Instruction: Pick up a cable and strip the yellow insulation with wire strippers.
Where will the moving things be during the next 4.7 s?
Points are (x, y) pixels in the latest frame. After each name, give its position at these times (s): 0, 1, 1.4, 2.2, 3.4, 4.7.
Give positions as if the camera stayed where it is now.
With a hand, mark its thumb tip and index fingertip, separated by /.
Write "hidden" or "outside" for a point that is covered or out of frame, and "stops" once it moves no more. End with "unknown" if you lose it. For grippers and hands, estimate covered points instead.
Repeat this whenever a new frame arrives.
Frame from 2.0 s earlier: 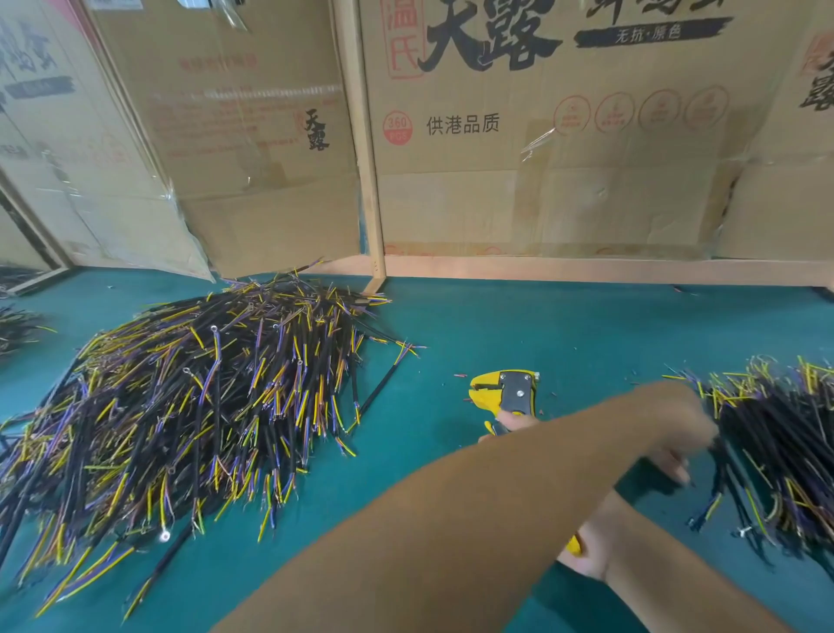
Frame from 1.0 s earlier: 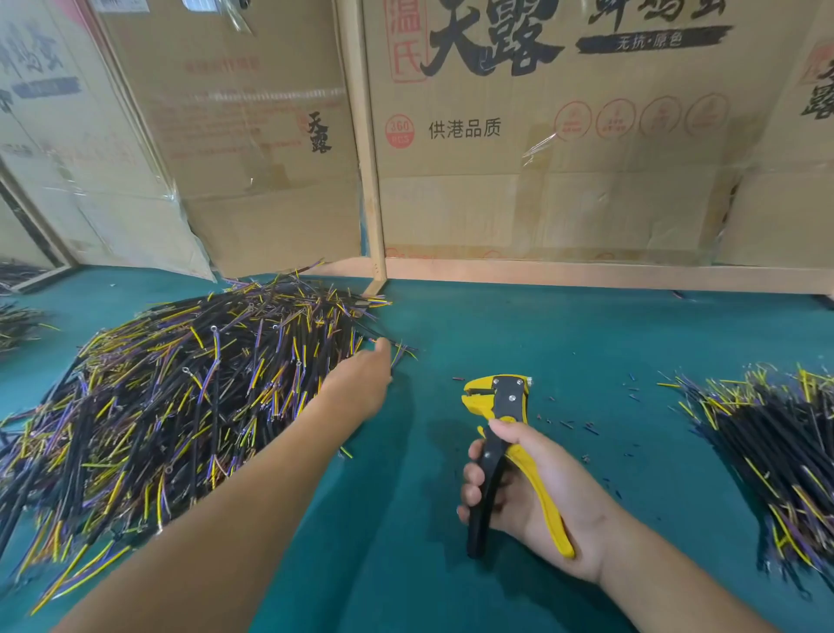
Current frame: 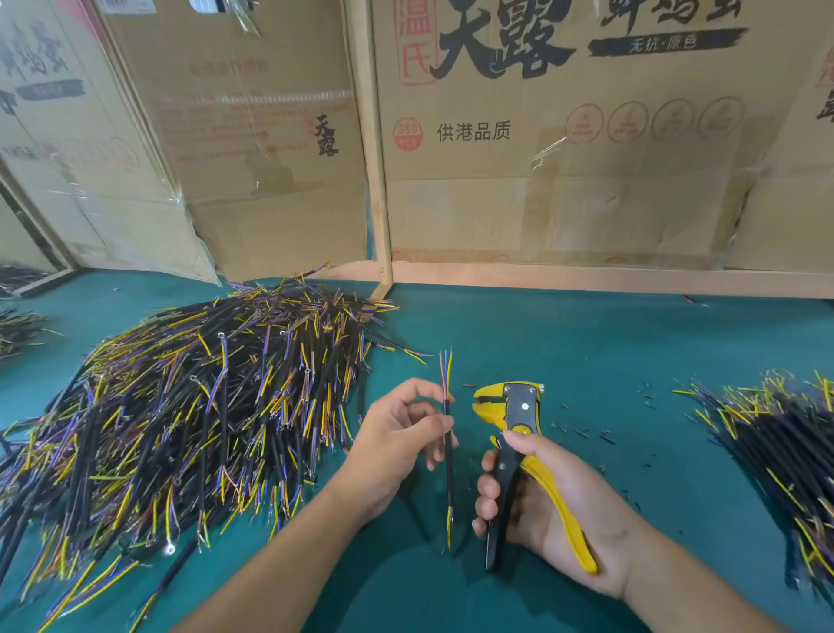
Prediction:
black cable with colored wires: (448, 450) (423, 377) (416, 399) (418, 414) (410, 416) (397, 409)
left hand: (449, 420)/(448, 403) (435, 381)/(437, 413) (431, 375)/(450, 395) (440, 387)/(449, 382) (443, 391)/(448, 392) (424, 391)/(439, 386)

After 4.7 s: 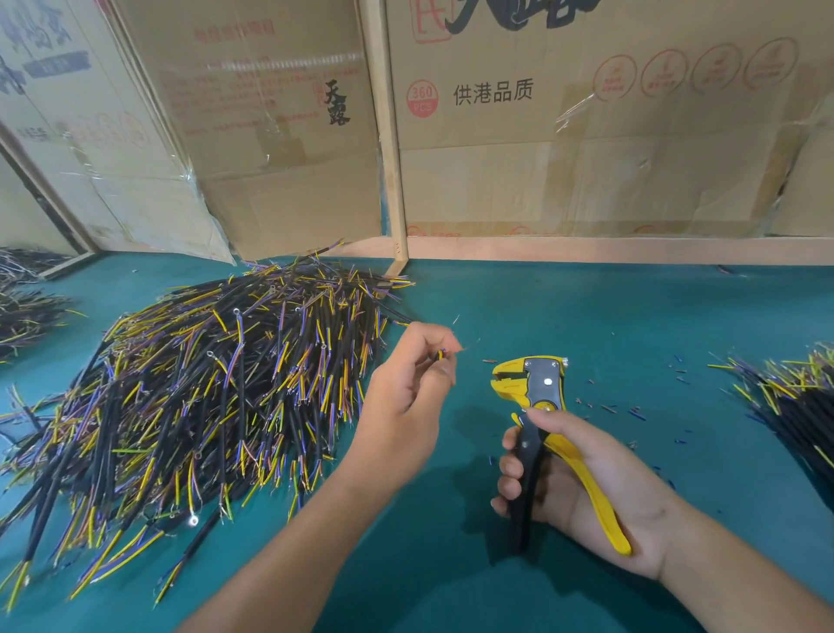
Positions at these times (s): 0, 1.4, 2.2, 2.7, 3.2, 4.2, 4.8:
yellow and black wire stripper: (541, 420) (540, 428) (576, 399) (557, 410) (553, 418) (552, 428) (583, 395)
black cable with colored wires: (417, 381) (429, 393) (423, 386) (429, 400) stops
left hand: (444, 363)/(460, 359) (461, 378)/(464, 370) (448, 370)/(456, 361) (451, 381)/(468, 387) (471, 407)/(459, 385) (472, 403)/(456, 380) (466, 395)/(455, 373)
right hand: (516, 414)/(498, 449) (509, 448)/(492, 472) (534, 403)/(544, 436) (531, 423)/(509, 438) (529, 439)/(509, 455) (519, 444)/(529, 476) (551, 388)/(548, 428)

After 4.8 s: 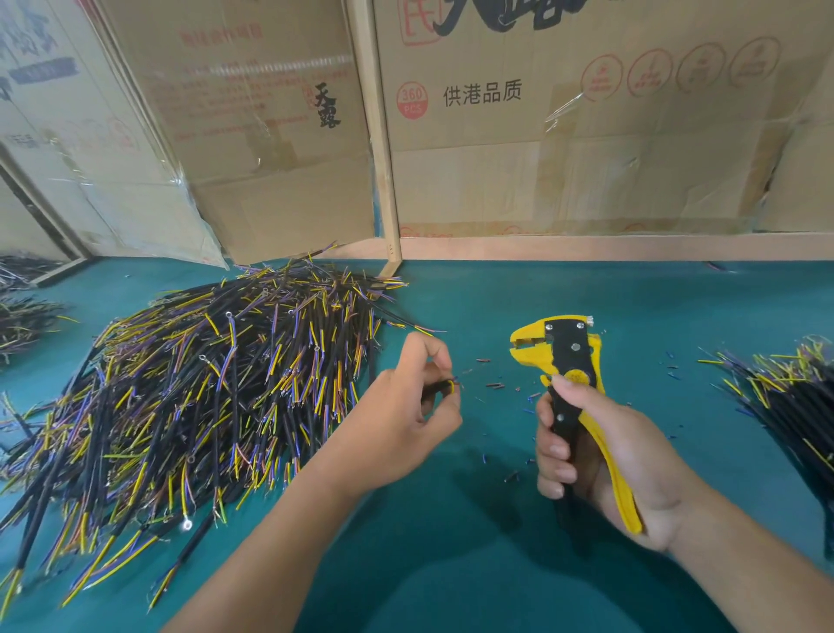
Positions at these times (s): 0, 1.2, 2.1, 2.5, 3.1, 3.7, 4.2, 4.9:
yellow and black wire stripper: (573, 392) (552, 404) (549, 406) (552, 405) (558, 429) (552, 405) stops
black cable with colored wires: (425, 394) (410, 388) (412, 388) (497, 432) (810, 428) stops
black cable with colored wires: hidden hidden hidden hidden (381, 310) (381, 313) (397, 294) (339, 296)
left hand: (458, 394)/(447, 373) (456, 365)/(459, 369) (454, 359)/(460, 375) (521, 350)/(531, 364) (696, 292)/(687, 316) (375, 325)/(390, 308) (397, 300)/(405, 293) (348, 290)/(347, 303)
right hand: (541, 385)/(540, 425) (527, 404)/(515, 431) (528, 403)/(516, 431) (524, 401)/(516, 430) (527, 404)/(524, 435) (528, 404)/(515, 435) stops

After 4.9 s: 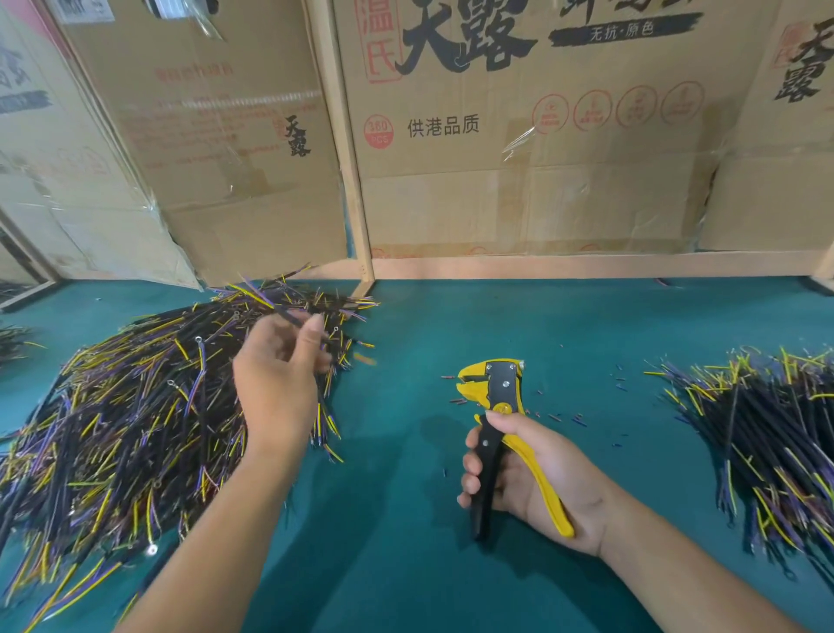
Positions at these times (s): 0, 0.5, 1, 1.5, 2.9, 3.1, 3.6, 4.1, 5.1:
yellow and black wire stripper: (499, 420) (498, 422) (496, 420) (496, 421) (529, 435) (528, 435) (523, 436) stops
black cable with colored wires: (300, 324) (405, 401) (400, 406) (389, 415) (382, 426) (387, 424) (393, 426) (383, 416) (384, 417)
left hand: (311, 316)/(311, 328) (420, 380)/(404, 379) (419, 377)/(403, 372) (404, 389)/(387, 341) (420, 385)/(427, 347) (426, 388)/(429, 362) (442, 397)/(452, 367) (432, 381)/(441, 373) (433, 389)/(437, 375)
right hand: (477, 419)/(465, 447) (477, 420)/(466, 448) (474, 419)/(462, 449) (472, 422)/(462, 451) (508, 442)/(487, 458) (506, 436)/(484, 457) (503, 442)/(482, 462) stops

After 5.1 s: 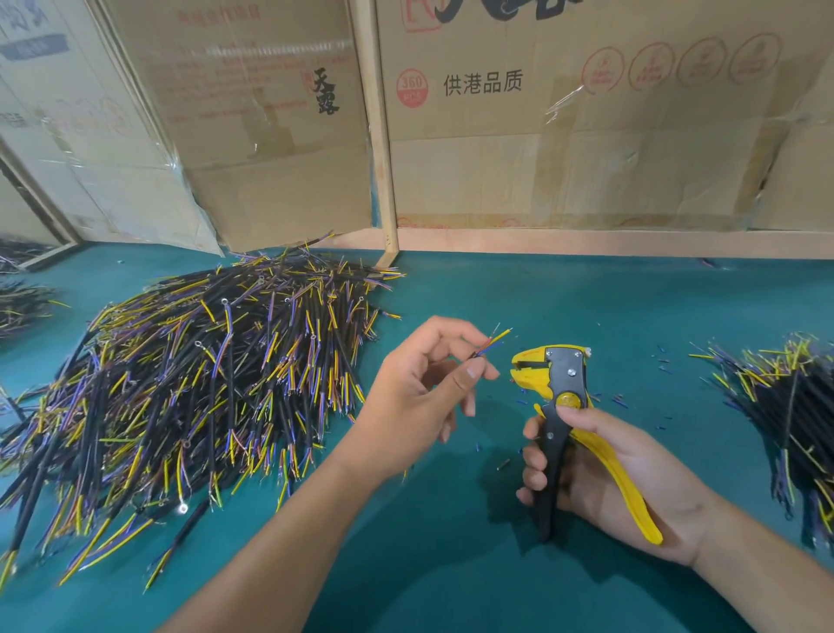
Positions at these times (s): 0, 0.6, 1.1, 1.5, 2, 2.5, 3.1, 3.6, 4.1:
yellow and black wire stripper: (566, 414) (566, 412) (566, 415) (565, 419) (567, 423) (574, 423) (580, 421) (589, 412) (590, 409)
left hand: (477, 359)/(482, 345) (464, 360)/(488, 361) (471, 365)/(487, 360) (477, 373)/(492, 364) (485, 378)/(490, 366) (489, 371)/(494, 365) (485, 364)/(500, 363) (491, 364)/(488, 387) (485, 373)/(475, 390)
right hand: (547, 416)/(522, 439) (545, 413)/(519, 438) (544, 433)/(515, 449) (540, 439)/(513, 454) (536, 438)/(524, 464) (545, 440)/(529, 462) (542, 437)/(549, 472) (559, 426)/(567, 468) (570, 426)/(574, 471)

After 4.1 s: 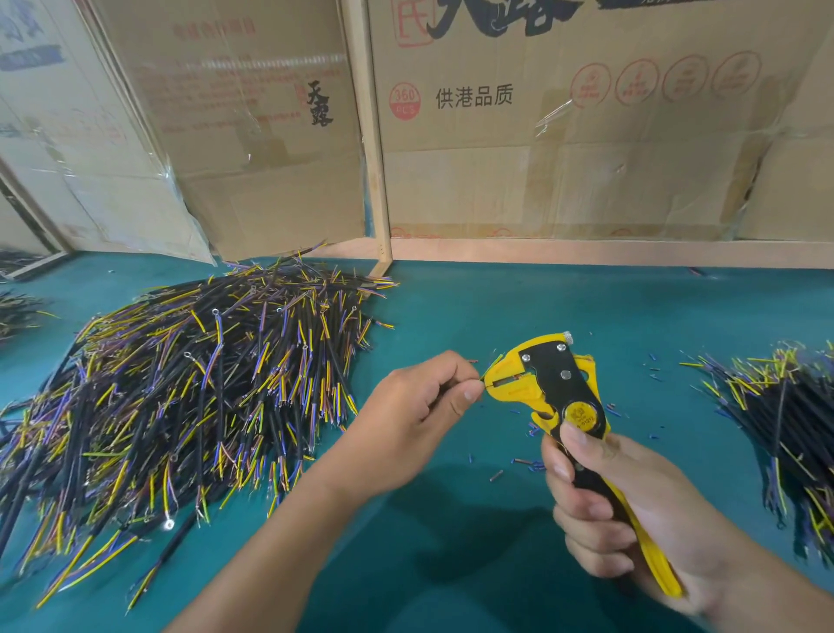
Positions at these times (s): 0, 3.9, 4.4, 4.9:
yellow and black wire stripper: (580, 419) hidden hidden (562, 467)
black cable with colored wires: (435, 399) hidden hidden (449, 427)

